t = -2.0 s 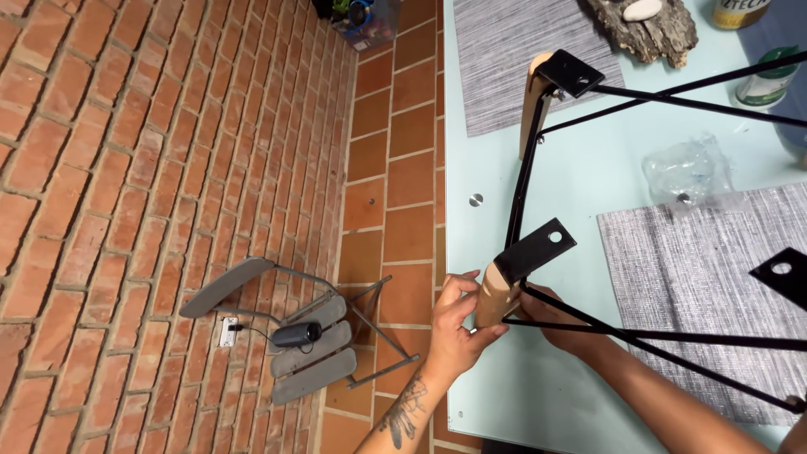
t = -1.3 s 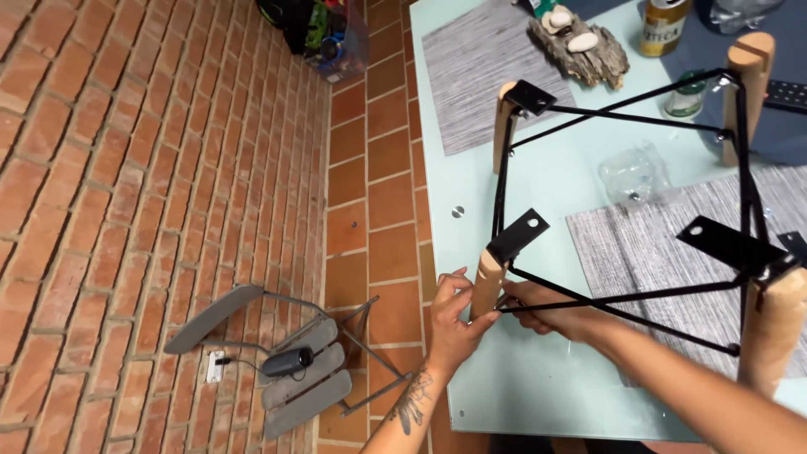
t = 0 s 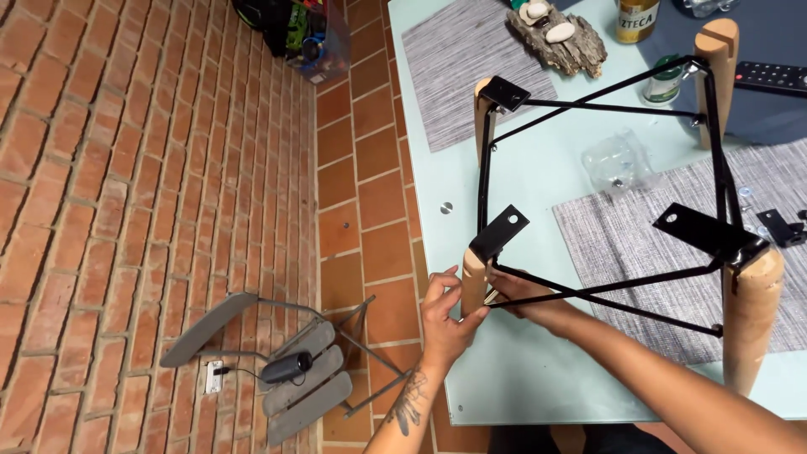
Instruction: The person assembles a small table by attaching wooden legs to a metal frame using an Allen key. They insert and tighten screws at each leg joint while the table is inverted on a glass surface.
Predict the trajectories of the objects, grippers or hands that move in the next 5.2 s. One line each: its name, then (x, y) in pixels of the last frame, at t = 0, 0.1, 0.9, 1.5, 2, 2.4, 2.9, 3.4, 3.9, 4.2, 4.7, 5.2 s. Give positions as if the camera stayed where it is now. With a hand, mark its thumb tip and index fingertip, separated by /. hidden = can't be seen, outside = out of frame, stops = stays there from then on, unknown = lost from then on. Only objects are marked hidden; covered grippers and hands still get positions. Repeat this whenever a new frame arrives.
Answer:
right hand: (494, 281)/(475, 280) (496, 299)/(480, 291) (482, 292)/(497, 295) (490, 293)/(511, 298) (474, 295)/(505, 301) (503, 308)/(489, 304) (495, 286)/(486, 304) (490, 288)/(481, 311) (511, 288)/(487, 309) (486, 273)/(480, 309) (487, 274)/(490, 303) (490, 288)/(498, 299)

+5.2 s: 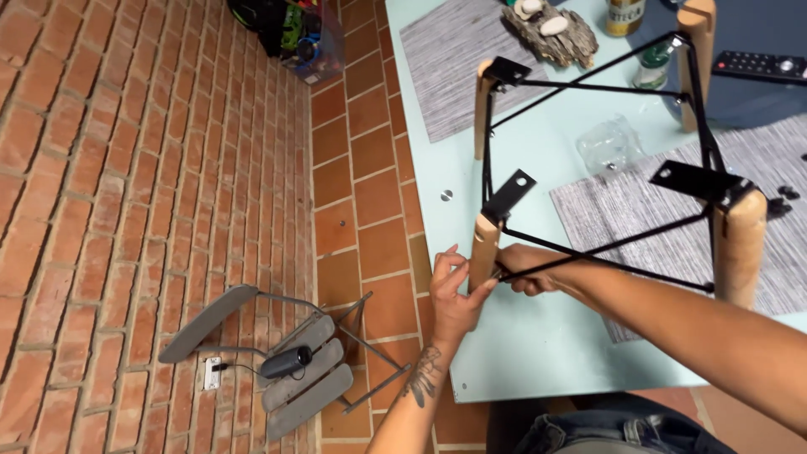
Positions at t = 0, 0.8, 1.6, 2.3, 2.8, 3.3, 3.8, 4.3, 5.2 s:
small metal wrench: (498, 272) (511, 257) (498, 279) hidden hidden hidden (508, 270) (504, 279) (500, 271)
right hand: (496, 261)/(505, 270) (511, 233)/(510, 258) (500, 261)/(493, 283) (490, 262)/(499, 282) (491, 248)/(500, 279) (490, 251)/(504, 276) (503, 246)/(513, 274) (501, 269)/(501, 287) (488, 235)/(506, 277)

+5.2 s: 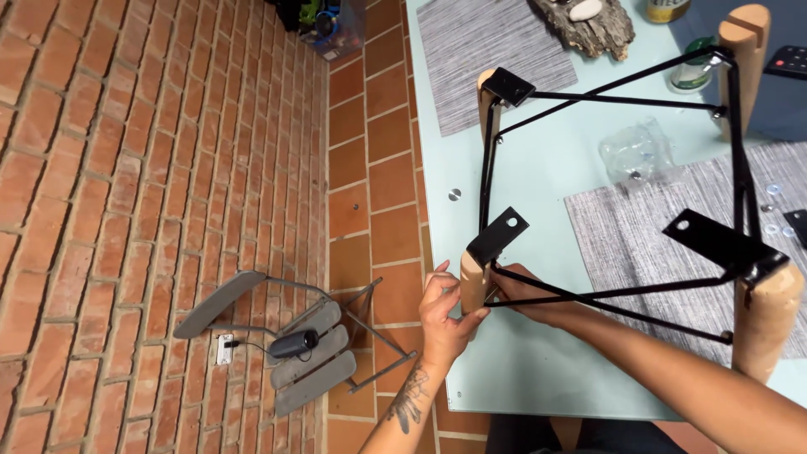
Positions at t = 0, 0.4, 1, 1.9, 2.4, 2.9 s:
right hand: (481, 254)/(498, 300) (476, 255)/(495, 297) (486, 269)/(490, 298) (507, 280)/(493, 296) (481, 261)/(487, 299) (488, 260)/(500, 297)

